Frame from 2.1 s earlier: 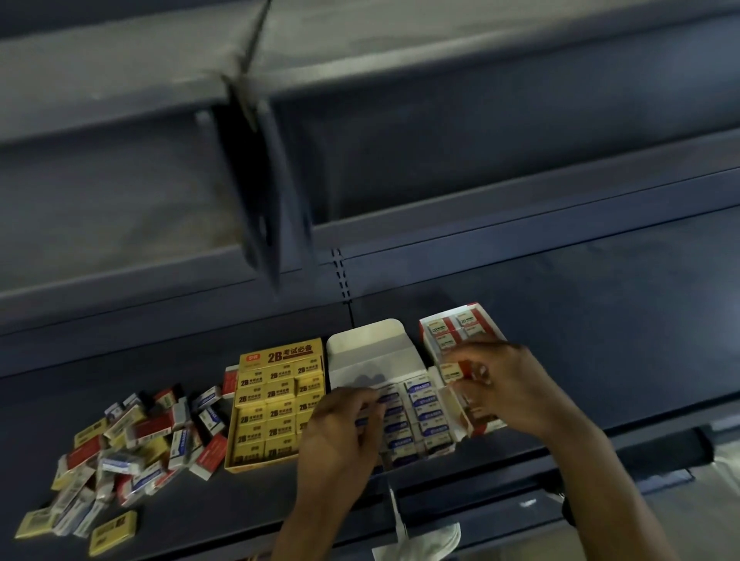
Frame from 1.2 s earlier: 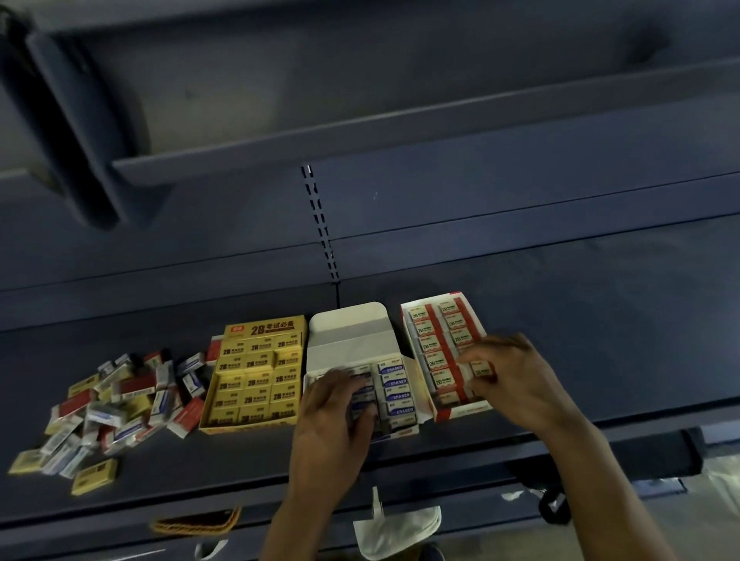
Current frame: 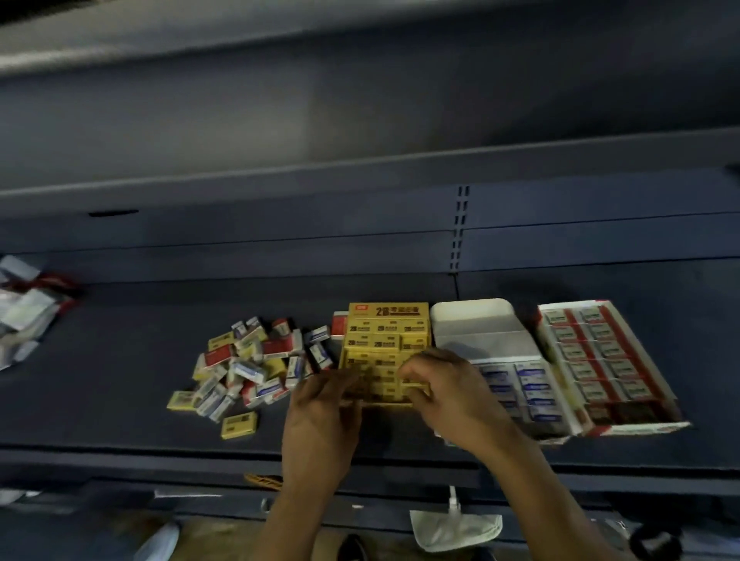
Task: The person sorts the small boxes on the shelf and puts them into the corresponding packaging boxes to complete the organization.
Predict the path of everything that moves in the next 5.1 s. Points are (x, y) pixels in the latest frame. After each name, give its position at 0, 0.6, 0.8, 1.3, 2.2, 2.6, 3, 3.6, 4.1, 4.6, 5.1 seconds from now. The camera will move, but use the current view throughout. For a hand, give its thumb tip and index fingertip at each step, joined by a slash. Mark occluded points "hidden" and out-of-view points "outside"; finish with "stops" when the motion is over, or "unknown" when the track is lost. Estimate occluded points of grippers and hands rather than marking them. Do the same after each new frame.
red and white eraser: (319, 386) (319, 386) (319, 386) (299, 399) (327, 366) (404, 379) (456, 393) (472, 397) (498, 390) (614, 392) (611, 409)
blue and white eraser: (320, 355) (320, 355) (319, 364) (318, 361) (387, 345) (479, 373) (513, 428) stops
left hand: (356, 409)/(360, 381) (320, 405)/(313, 376) (309, 404)/(309, 380) (283, 388)/(288, 386) (328, 383)/(322, 358) (401, 395)/(399, 369) (453, 409)/(453, 382) (472, 416)/(470, 388) (493, 410)/(492, 380) (494, 405)/(492, 377) (499, 413)/(497, 385)
right hand: (403, 385)/(395, 370) (316, 348)/(316, 339) (316, 357)/(299, 351) (321, 359)/(297, 345) (378, 350)/(381, 334) (473, 379)/(467, 362) (516, 437)/(508, 425) (501, 417)/(491, 420) (501, 401)/(491, 373) (614, 401)/(606, 379) (611, 414)/(588, 397)

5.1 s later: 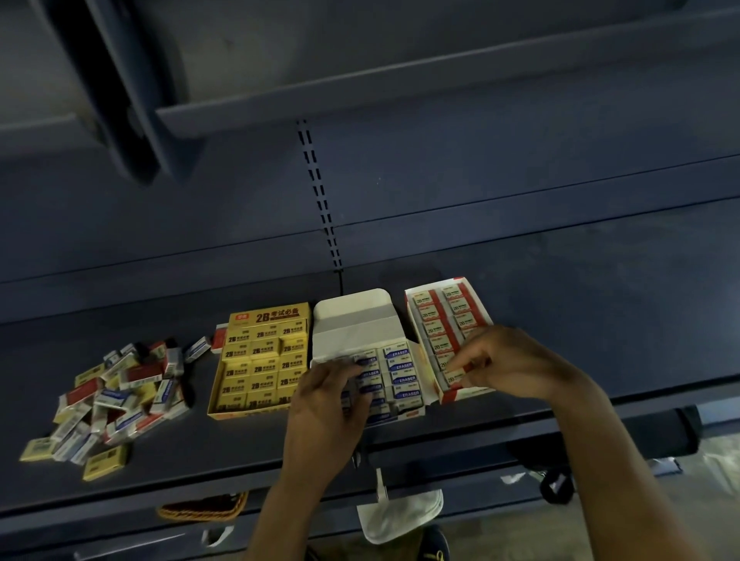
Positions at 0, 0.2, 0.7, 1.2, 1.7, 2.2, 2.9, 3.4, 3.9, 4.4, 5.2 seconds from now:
red and white eraser: (458, 375) (459, 376) (450, 375) (442, 374) stops
blue and white eraser: (164, 396) (164, 396) (164, 396) (164, 396) (164, 396) (162, 399) (233, 381) (349, 368) (415, 386) (405, 404) hidden
blue and white eraser: (129, 420) (129, 420) (129, 420) (129, 420) (129, 420) (160, 405) (204, 384) (300, 380) (330, 365) stops
left hand: (366, 397)/(362, 371) (369, 400)/(363, 374) (353, 389)/(352, 368) (220, 425)/(216, 401) (132, 447)/(116, 417) (127, 437)/(126, 415) (207, 397)/(197, 389) (298, 395)/(296, 376) (326, 380)/(329, 362) stops
right hand: (458, 379)/(441, 367) (453, 377)/(443, 372) (426, 356)/(427, 362) (261, 385)/(255, 376) (172, 391)/(146, 381) (159, 401)/(142, 388) (221, 386)/(215, 370) (338, 371)/(328, 356) (409, 391)/(401, 371) (395, 395)/(387, 387) (391, 384)/(393, 385)

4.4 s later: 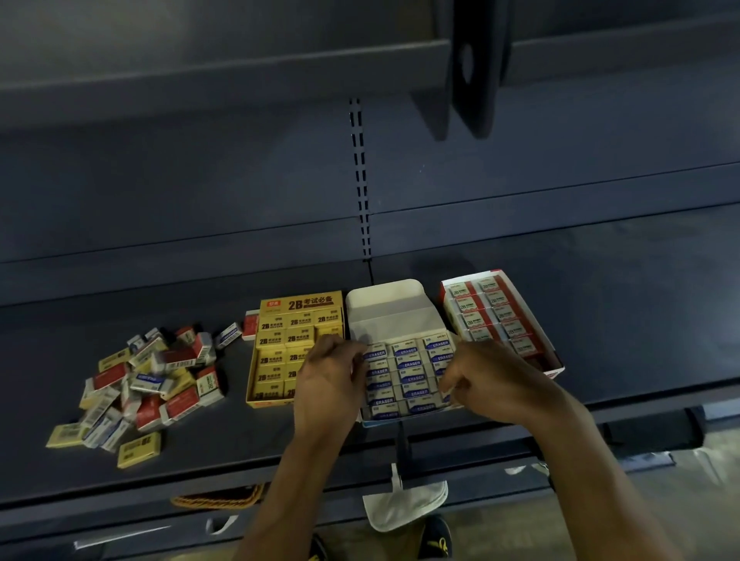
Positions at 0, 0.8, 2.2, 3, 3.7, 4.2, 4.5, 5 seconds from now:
red and white eraser: (179, 405) (179, 405) (175, 404) (176, 406) (212, 374) (278, 360) (328, 351) (430, 327)
yellow 2B eraser: (139, 450) (139, 450) (146, 442) (152, 439) (187, 394) (253, 381) (296, 370) (369, 357)
left hand: (365, 369)/(365, 351) (366, 373)/(365, 353) (160, 456)/(151, 422) (156, 450)/(156, 417) (196, 410)/(191, 379) (256, 396)/(260, 367) (300, 389)/(304, 357) (374, 372)/(379, 349)
right hand: (442, 386)/(430, 378) (436, 375)/(436, 375) (189, 406)/(180, 380) (189, 407)/(179, 384) (225, 353)/(226, 373) (281, 372)/(280, 349) (323, 359)/(326, 335) (426, 335)/(420, 320)

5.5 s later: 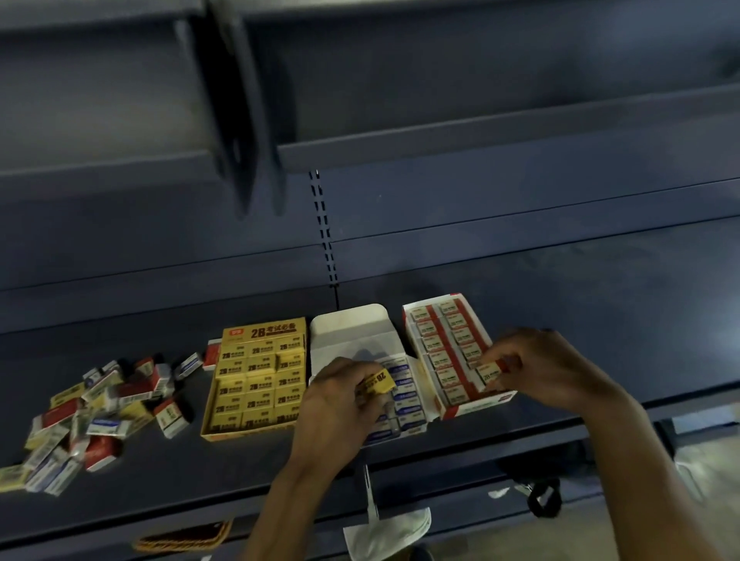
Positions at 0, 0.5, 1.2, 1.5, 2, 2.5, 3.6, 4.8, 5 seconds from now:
yellow 2B eraser: (378, 383) (398, 388) (381, 378) (382, 378) (360, 371) (293, 358) stops
red and white eraser: (170, 418) (170, 418) (170, 418) (170, 418) (170, 418) (170, 418) (170, 418) (168, 411) (190, 404)
blue and white eraser: (108, 427) (108, 427) (108, 427) (108, 427) (108, 427) (108, 427) hidden (107, 429) (140, 416)
left hand: (386, 397)/(387, 371) (406, 398)/(407, 373) (396, 386)/(389, 367) (366, 377)/(373, 372) (326, 397)/(331, 381) (265, 442)/(263, 411) (114, 458)/(105, 422) (110, 438)/(98, 419) (140, 432)/(130, 410)
right hand: (490, 381)/(478, 361) (496, 375)/(480, 371) (424, 382)/(411, 368) (380, 393)/(379, 368) (356, 379)/(349, 358) (291, 361)/(287, 345) (159, 407)/(163, 398) (163, 424)/(144, 391) (187, 413)/(167, 378)

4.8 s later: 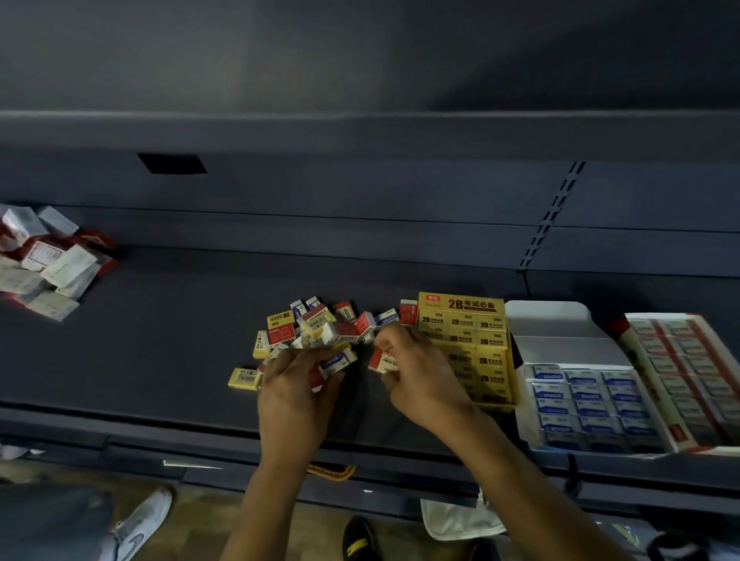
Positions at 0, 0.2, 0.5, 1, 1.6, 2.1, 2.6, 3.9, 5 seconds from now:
red and white eraser: (385, 361) (409, 360) (454, 361) (569, 358) (685, 362) (637, 322) (648, 325) stops
blue and white eraser: (336, 362) (366, 359) (415, 360) (509, 368) (595, 389) (583, 387) (585, 381) (589, 383) (581, 373)
left hand: (337, 371)/(329, 351) (362, 373)/(358, 351) (409, 377)/(412, 350) (501, 381)/(510, 358) (592, 406)/(600, 382) (580, 405)/(584, 381) (582, 396)/(586, 375) (541, 386)/(556, 375) (530, 407)/(544, 376)
right hand: (383, 372)/(373, 337) (408, 368)/(396, 331) (455, 373)/(444, 347) (564, 360)/(563, 326) (696, 375)/(683, 338) (651, 329)/(652, 321) (664, 329)/(653, 322) (598, 375)/(581, 357) (583, 385)/(579, 374)

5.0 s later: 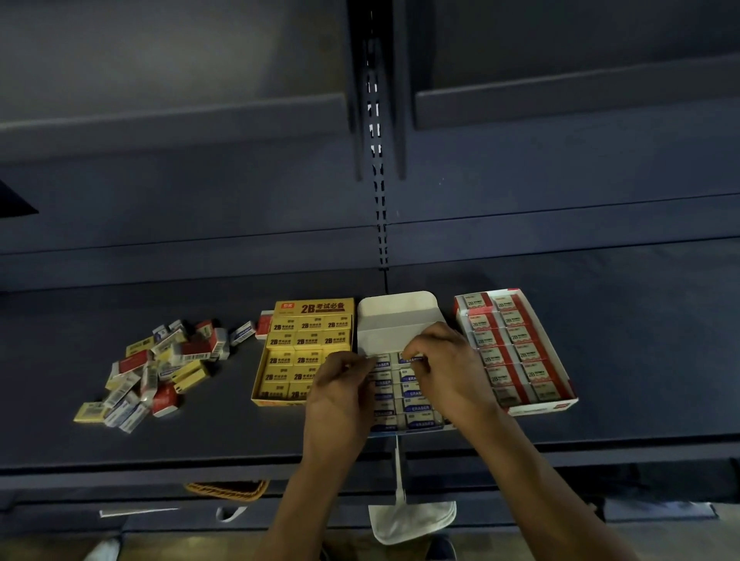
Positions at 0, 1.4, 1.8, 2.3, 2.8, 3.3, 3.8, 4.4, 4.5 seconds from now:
yellow 2B eraser: (190, 376) (189, 380) (196, 381) (220, 357) (295, 351) (280, 354) (276, 343) stops
red and white eraser: (192, 350) (192, 350) (193, 350) (193, 362) (228, 368) (222, 376) (235, 371) (291, 365) (309, 364)
left hand: (367, 397)/(374, 365) (166, 385)/(155, 357) (174, 362)/(177, 347) (179, 383)/(183, 352) (220, 385)/(219, 360) (217, 393)/(212, 369) (210, 371)/(222, 378) (264, 355)/(279, 375) (283, 354)/(297, 369)
right hand: (413, 368)/(407, 358) (190, 377)/(179, 359) (196, 379)/(186, 366) (218, 359)/(211, 343) (293, 357)/(290, 335) (282, 362)/(279, 347) (268, 363)/(258, 348) (292, 375)/(284, 346) (306, 374)/(301, 346)

